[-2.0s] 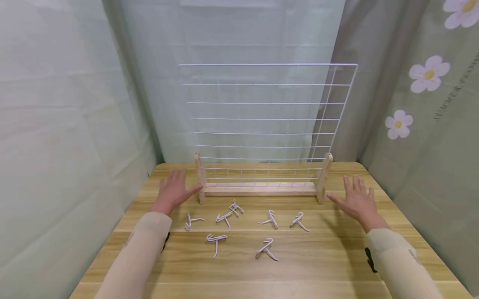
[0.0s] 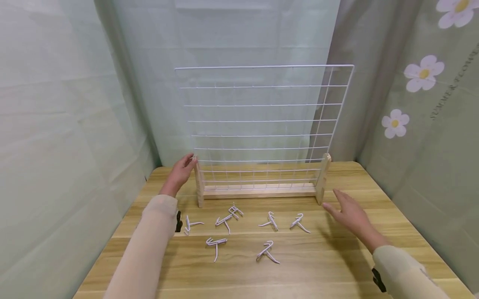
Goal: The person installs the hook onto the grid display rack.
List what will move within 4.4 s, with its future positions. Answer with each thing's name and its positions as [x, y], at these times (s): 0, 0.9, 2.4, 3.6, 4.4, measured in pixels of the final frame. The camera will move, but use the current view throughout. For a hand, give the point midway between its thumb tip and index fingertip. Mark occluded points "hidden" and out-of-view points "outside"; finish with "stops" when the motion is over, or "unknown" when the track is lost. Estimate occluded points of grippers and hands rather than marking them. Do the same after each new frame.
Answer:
white wire hook: [299, 223] [299, 223] [298, 221] [297, 218] [294, 200]
right hand: [322, 197] [305, 204] [295, 223] [292, 221] [288, 201]

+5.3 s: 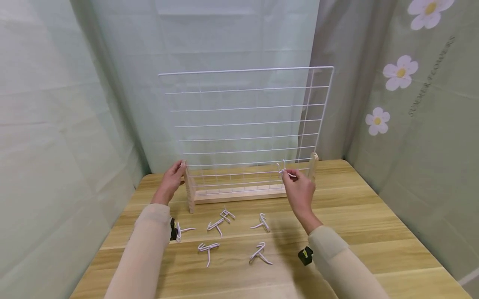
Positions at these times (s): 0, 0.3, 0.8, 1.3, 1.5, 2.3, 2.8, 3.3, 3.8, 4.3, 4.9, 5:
white wire hook: [284, 169] [288, 158] [302, 144] [313, 137] [313, 136] [311, 137] [310, 140] stops
right hand: [278, 172] [282, 160] [296, 145] [308, 139] [309, 138] [306, 140] [305, 143] [304, 145] [302, 149] [300, 158] [288, 176] [284, 181]

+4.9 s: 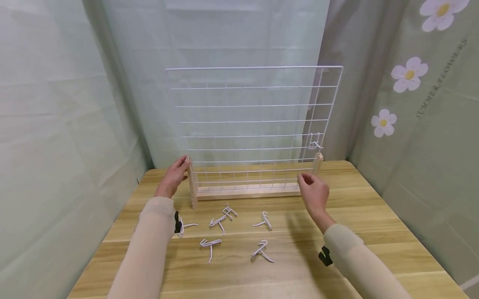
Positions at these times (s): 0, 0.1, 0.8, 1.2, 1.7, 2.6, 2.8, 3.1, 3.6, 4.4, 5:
right hand: [292, 175] [288, 180] [277, 198] [270, 212] [265, 234] [255, 257] [255, 256] [256, 252] [253, 253] [253, 253] [254, 246]

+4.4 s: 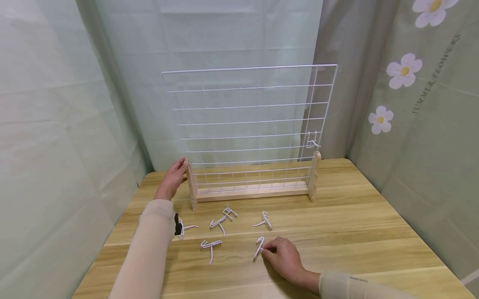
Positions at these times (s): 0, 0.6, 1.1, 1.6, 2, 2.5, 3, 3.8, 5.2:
white wire hook: [260, 248] [260, 242] [262, 227] [270, 206] [279, 192] [283, 176] [289, 160] [297, 145] [297, 139]
right hand: [254, 252] [255, 246] [257, 231] [265, 210] [271, 194] [276, 179] [281, 163] [290, 149] [292, 142]

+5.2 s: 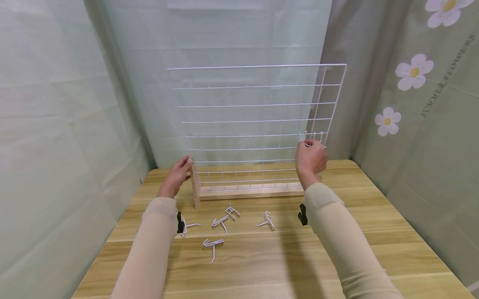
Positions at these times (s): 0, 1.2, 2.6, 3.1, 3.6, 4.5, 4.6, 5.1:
right hand: [297, 142] [292, 154] [277, 182] [273, 197] [268, 213] [269, 220] [270, 218] [270, 223]

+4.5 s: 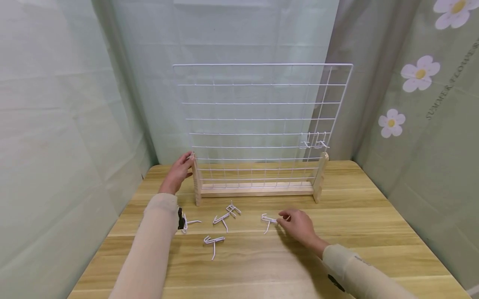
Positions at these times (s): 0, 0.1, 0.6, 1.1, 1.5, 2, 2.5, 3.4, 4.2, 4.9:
white wire hook: [269, 222] [269, 222] [270, 222] [270, 222] [270, 222] [269, 222] [270, 219] [279, 199] [283, 177] [289, 157]
right hand: [270, 219] [271, 217] [271, 222] [264, 228] [263, 231] [265, 230] [268, 224] [274, 204] [277, 182] [280, 164]

